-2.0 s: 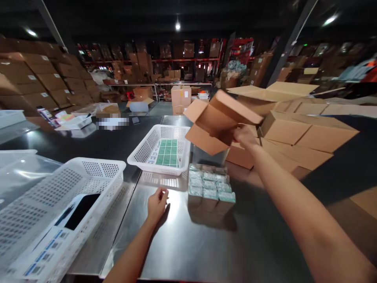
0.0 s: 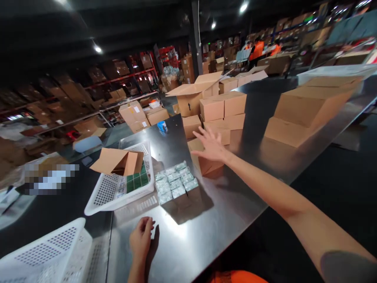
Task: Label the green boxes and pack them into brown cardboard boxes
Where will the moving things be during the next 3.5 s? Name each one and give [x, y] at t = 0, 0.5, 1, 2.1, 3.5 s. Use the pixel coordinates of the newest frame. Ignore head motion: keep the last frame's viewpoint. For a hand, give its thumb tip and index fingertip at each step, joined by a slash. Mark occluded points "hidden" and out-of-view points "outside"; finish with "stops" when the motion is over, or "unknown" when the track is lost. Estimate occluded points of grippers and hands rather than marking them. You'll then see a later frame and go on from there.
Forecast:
brown cardboard box with tuck lid: [206, 156] [220, 160] [238, 177] [309, 183] [267, 187]
left hand: [151, 218]/[152, 222] [146, 224]/[146, 227] [229, 194]/[213, 176] [240, 150]/[236, 137] [229, 175]/[226, 162]
right hand: [192, 152]/[195, 133] [209, 178]/[210, 157] [248, 203]/[257, 182] [275, 251]/[279, 224] [289, 176]/[273, 174]

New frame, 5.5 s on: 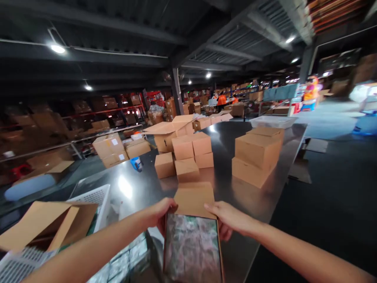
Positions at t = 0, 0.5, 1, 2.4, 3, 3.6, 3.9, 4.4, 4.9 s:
brown cardboard box with tuck lid: [193, 232] [182, 203] [172, 175] [120, 201] stops
block of wrapped green boxes: [192, 248] [165, 215] stops
small green box: hidden hidden hidden [133, 252] [133, 252] [136, 240] [135, 243] [124, 251] [107, 260]

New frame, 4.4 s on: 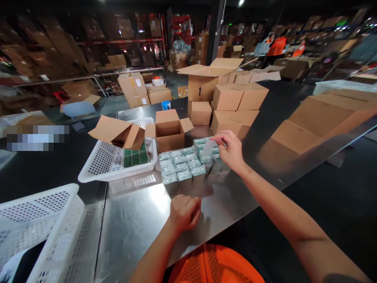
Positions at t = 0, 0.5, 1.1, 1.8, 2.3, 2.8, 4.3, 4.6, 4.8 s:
small green box: [206, 160] [201, 160] [211, 165] [179, 212] [116, 248] [109, 248] stops
small green box: [221, 164] [221, 164] [221, 164] [221, 164] [222, 170] [210, 200] hidden [130, 242] [128, 240]
small green box: [233, 161] [233, 161] [233, 161] [233, 161] [233, 161] [233, 161] [228, 166] [236, 179] [232, 201]
crumpled clear plastic wrappers: hidden hidden [188, 258] [184, 253] [198, 246] [211, 240] hidden hidden hidden
left hand: [197, 204]/[201, 203] [197, 204]/[200, 202] [179, 222]/[180, 239] [179, 214]/[177, 212] [122, 237]/[110, 232] [210, 204]/[205, 204] unknown
right hand: [217, 138]/[210, 140] [210, 164]/[202, 161] [211, 166]/[204, 161] [231, 197]/[229, 181] [235, 170]/[229, 173] [230, 211]/[228, 199] [237, 168]/[229, 160] [244, 184]/[241, 170] [240, 203]/[238, 196]

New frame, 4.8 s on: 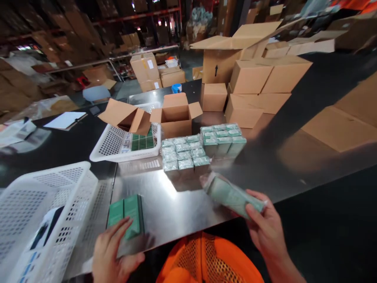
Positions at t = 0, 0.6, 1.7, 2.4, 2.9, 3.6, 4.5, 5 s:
small green box: [234, 197] [153, 219] [154, 210] [155, 208] [151, 205] [143, 213] stops
crumpled clear plastic wrappers: hidden [167, 264] hidden [128, 268] outside [77, 274] stops
left hand: [143, 242]/[136, 218] [169, 230]/[172, 220] [28, 231]/[32, 238] [159, 253]/[163, 225] [129, 242]/[128, 259] [130, 239]/[128, 223] [123, 238]/[126, 223] [122, 248]/[129, 226]
right hand: [244, 200]/[244, 191] [168, 251]/[169, 221] [172, 225]/[165, 234] [171, 230]/[163, 234] [161, 229]/[153, 218] [149, 230]/[141, 228] [147, 231]/[142, 227] unknown

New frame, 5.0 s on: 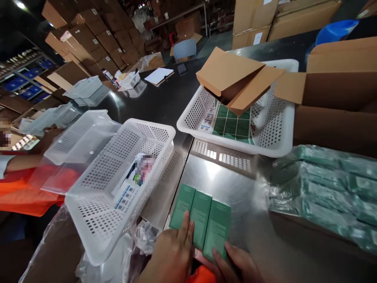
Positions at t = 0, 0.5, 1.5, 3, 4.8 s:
small green box: [217, 232] [217, 231] [219, 244] stops
small green box: [312, 216] [312, 216] outside [249, 265] [249, 265]
small green box: [361, 240] [361, 240] [361, 240] [361, 249] outside
crumpled clear plastic wrappers: [145, 236] [145, 236] outside outside hidden
left hand: [183, 244]/[192, 223] [183, 242]/[190, 222] outside outside unknown

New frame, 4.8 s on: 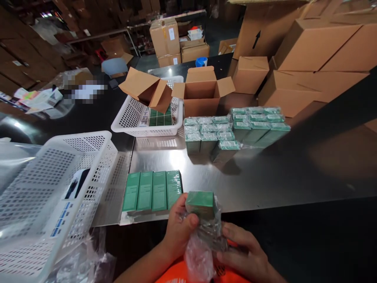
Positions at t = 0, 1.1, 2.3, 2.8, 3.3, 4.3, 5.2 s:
small green box: [203, 212] [190, 188] stops
small green box: [226, 152] [226, 152] [226, 216] [224, 224] [228, 211] [204, 186] [207, 188]
small green box: [226, 137] [226, 137] [226, 137] [226, 137] [226, 137] [226, 137] [229, 148]
crumpled clear plastic wrappers: [199, 258] [196, 252] [219, 263] [220, 272] [209, 258] [195, 240] [198, 240]
left hand: [194, 215]/[196, 200] [181, 240]/[176, 244] [224, 219]/[220, 204] [201, 207]/[213, 204] unknown

